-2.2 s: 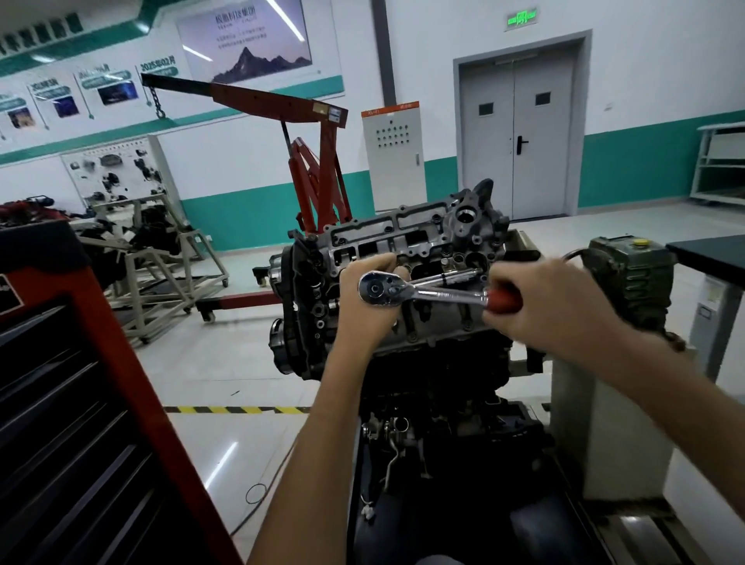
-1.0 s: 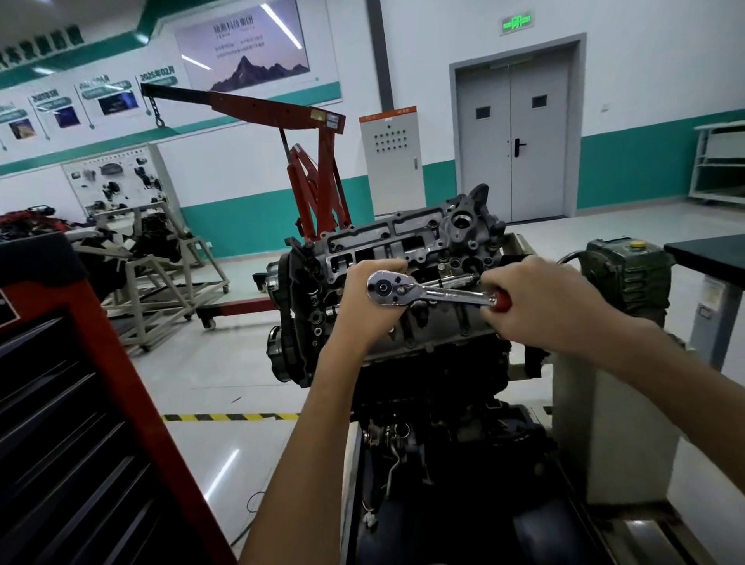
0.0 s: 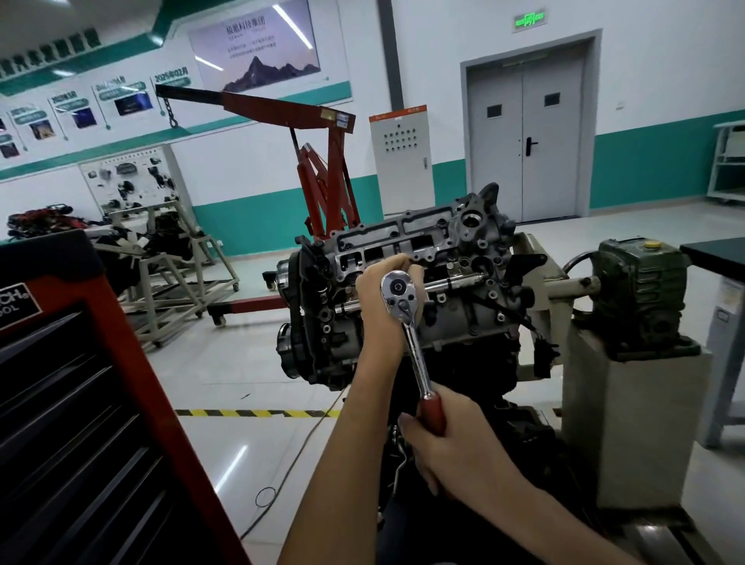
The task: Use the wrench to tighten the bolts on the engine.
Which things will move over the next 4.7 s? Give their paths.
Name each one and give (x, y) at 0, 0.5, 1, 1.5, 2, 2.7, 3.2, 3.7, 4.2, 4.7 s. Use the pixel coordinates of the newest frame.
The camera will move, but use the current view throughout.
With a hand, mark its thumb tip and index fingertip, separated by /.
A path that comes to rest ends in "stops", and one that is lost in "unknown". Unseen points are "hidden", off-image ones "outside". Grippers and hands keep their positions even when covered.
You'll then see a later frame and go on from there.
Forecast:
chrome ratchet wrench with red handle: (420, 370) (459, 336) (485, 293) (451, 344) (418, 374) (413, 371) (450, 354) (479, 302) (449, 347) (426, 363)
left hand: (415, 272)/(401, 294) (415, 268)/(399, 290) (426, 285)/(417, 298) (415, 276)/(397, 290) (424, 271)/(404, 295) (419, 268)/(404, 289) (420, 275)/(399, 289) (421, 283)/(405, 290) (418, 275)/(400, 290) (422, 269)/(408, 282)
right hand: (399, 418)/(424, 428) (466, 367)/(486, 375) (503, 305)/(522, 307) (455, 382)/(472, 390) (392, 424)/(414, 434) (390, 427)/(407, 435) (454, 394)/(469, 399) (502, 323)/(511, 320) (458, 388)/(471, 395) (406, 413)/(425, 423)

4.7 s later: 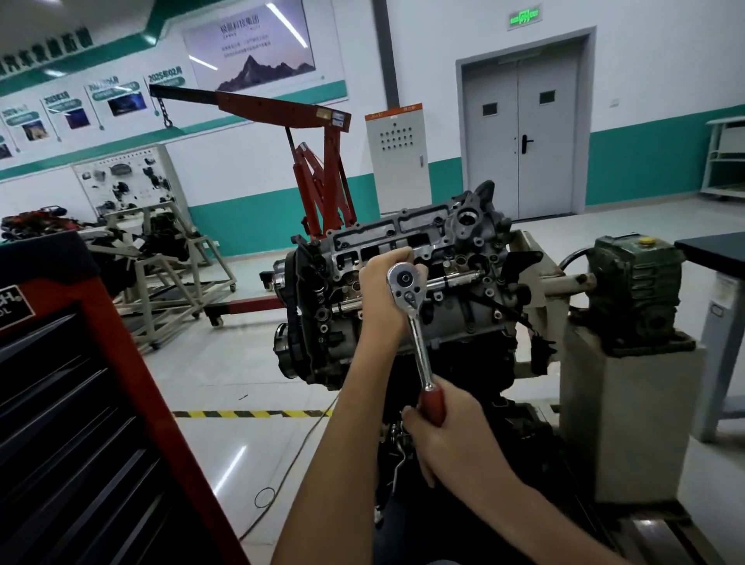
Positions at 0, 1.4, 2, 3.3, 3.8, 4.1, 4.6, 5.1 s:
chrome ratchet wrench with red handle: (423, 361) (415, 366) (424, 364) (443, 356) (470, 299) (411, 364) (459, 326) (469, 293)
right hand: (403, 412)/(422, 421) (397, 421)/(412, 428) (404, 415)/(423, 423) (443, 393)/(453, 398) (496, 316)/(501, 317) (392, 415)/(410, 423) (478, 358)/(484, 360) (495, 308)/(495, 305)

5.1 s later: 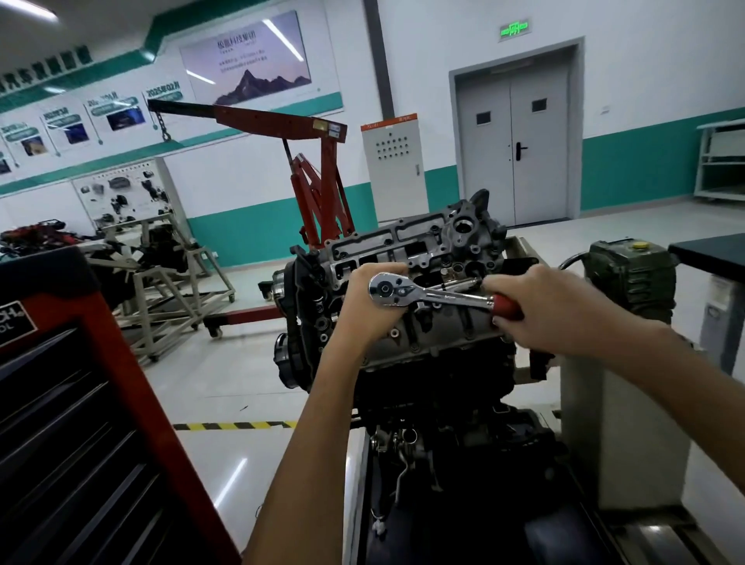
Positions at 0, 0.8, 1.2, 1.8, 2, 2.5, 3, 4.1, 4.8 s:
chrome ratchet wrench with red handle: (466, 301) (456, 313) (427, 363) (410, 374) (457, 315) (408, 374) (440, 349) (453, 312) (461, 303)
right hand: (492, 315)/(491, 312) (485, 330)/(488, 325) (432, 405)/(442, 406) (396, 426)/(408, 429) (485, 343)/(481, 345) (394, 428)/(408, 430) (455, 385)/(460, 381) (480, 336)/(482, 337) (487, 324)/(489, 322)

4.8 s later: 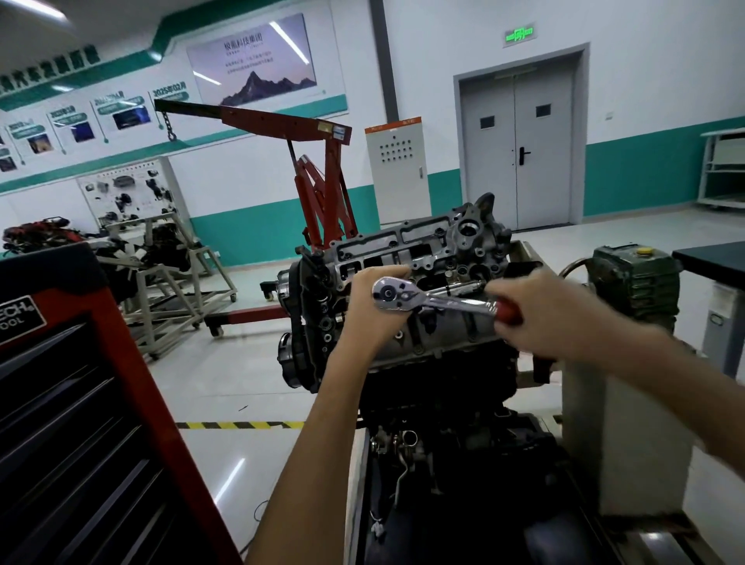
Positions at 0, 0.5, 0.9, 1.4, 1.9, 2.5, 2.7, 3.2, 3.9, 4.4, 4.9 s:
chrome ratchet wrench with red handle: (468, 305) (427, 370) (458, 333) (475, 292) (423, 364) (409, 370) (445, 336) (415, 367) (410, 370) (451, 336) (479, 299)
left hand: (415, 290)/(403, 305) (415, 280)/(400, 301) (414, 277)/(402, 296) (422, 287)/(409, 303) (407, 279)/(405, 291) (407, 273)/(401, 293) (406, 283)/(405, 294) (416, 275)/(409, 290) (411, 276)/(400, 293) (407, 274)/(405, 287) (420, 287)/(407, 298)
right hand: (493, 326)/(495, 324) (425, 421)/(438, 426) (477, 362)/(484, 362) (504, 301)/(507, 302) (422, 409)/(431, 414) (388, 423)/(402, 426) (463, 370)/(468, 369) (397, 421)/(407, 424) (395, 422)/(403, 425) (467, 368)/(475, 365) (508, 312)/(506, 311)

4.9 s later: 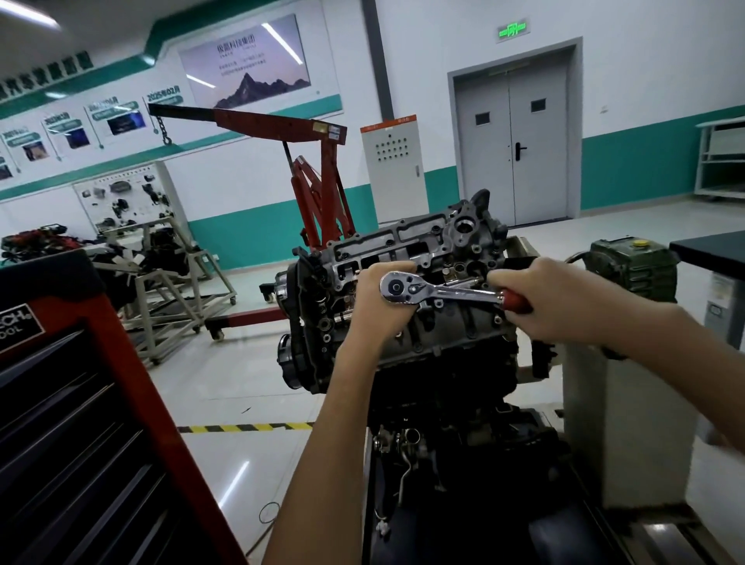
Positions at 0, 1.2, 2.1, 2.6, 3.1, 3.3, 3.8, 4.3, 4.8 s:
chrome ratchet wrench with red handle: (475, 296) (446, 351) (466, 298) (431, 345) (420, 363) (426, 350) (411, 367) (448, 317) (445, 322)
left hand: (416, 285)/(403, 296) (413, 281)/(403, 298) (411, 288)/(407, 293) (397, 280)/(404, 280) (405, 273)/(398, 286) (399, 281)/(388, 298) (402, 276)/(392, 293) (401, 277)/(393, 282) (402, 282)/(396, 279)
right hand: (504, 308)/(502, 307) (454, 391)/(458, 394) (498, 305)/(497, 307) (445, 389)/(446, 387) (409, 413)/(420, 416) (438, 395)/(440, 396) (401, 413)/(408, 413) (477, 345)/(477, 341) (474, 356)/(471, 357)

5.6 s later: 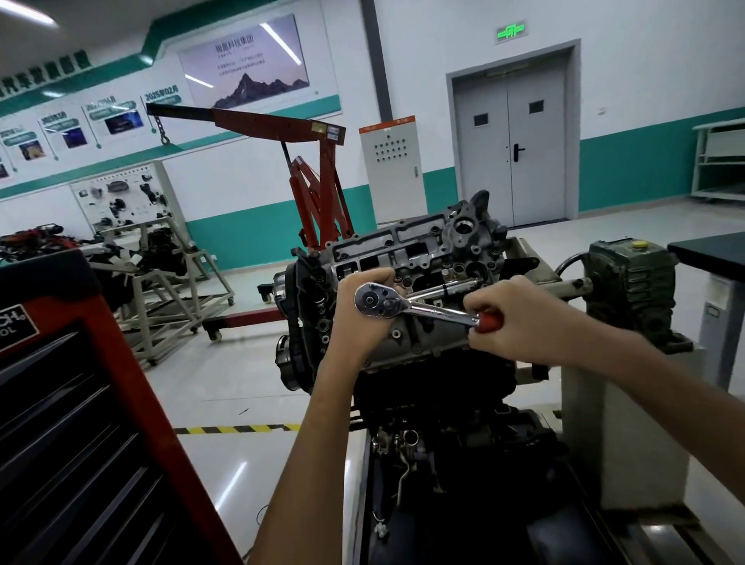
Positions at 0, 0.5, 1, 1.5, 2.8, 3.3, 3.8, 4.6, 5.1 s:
chrome ratchet wrench with red handle: (447, 315) (427, 350) (396, 379) (444, 347) (453, 311) (448, 314) (403, 377) (439, 345) (399, 381)
left hand: (397, 292)/(377, 305) (394, 288)/(378, 301) (402, 277)/(391, 296) (403, 284)/(387, 300) (398, 285)/(387, 305) (394, 287)/(383, 301) (400, 286)/(384, 303) (404, 286)/(390, 306) (401, 282)/(390, 297)
right hand: (465, 336)/(477, 341) (438, 394)/(452, 394) (374, 438)/(384, 434) (453, 384)/(468, 389) (476, 321)/(487, 318) (466, 341)/(482, 343) (390, 430)/(410, 435) (448, 380)/(467, 383) (382, 433)/(405, 439)

